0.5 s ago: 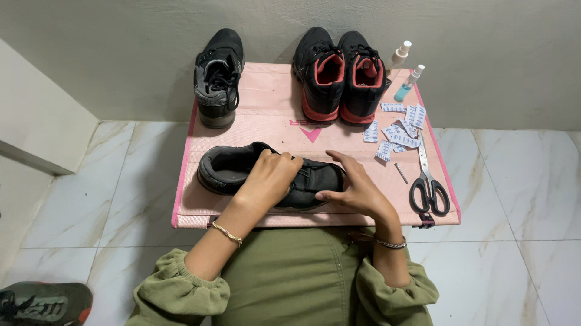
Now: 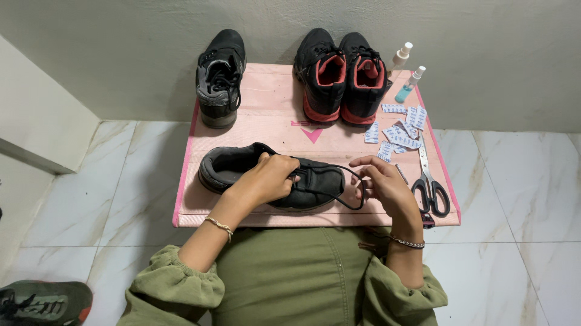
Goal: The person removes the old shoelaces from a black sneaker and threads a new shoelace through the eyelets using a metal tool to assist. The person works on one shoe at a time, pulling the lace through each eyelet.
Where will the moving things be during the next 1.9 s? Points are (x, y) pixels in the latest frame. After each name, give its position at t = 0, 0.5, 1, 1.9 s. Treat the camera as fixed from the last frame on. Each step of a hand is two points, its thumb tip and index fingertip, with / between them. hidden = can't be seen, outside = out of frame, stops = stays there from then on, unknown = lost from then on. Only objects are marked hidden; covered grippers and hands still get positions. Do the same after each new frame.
black shoelace: (338, 181) (321, 190) (318, 187) (300, 176)
left hand: (296, 176)/(295, 177) (288, 177)/(291, 176) (291, 173)/(290, 176) (296, 155)/(296, 162)
right hand: (363, 169)/(351, 162) (335, 178)/(335, 170) stops

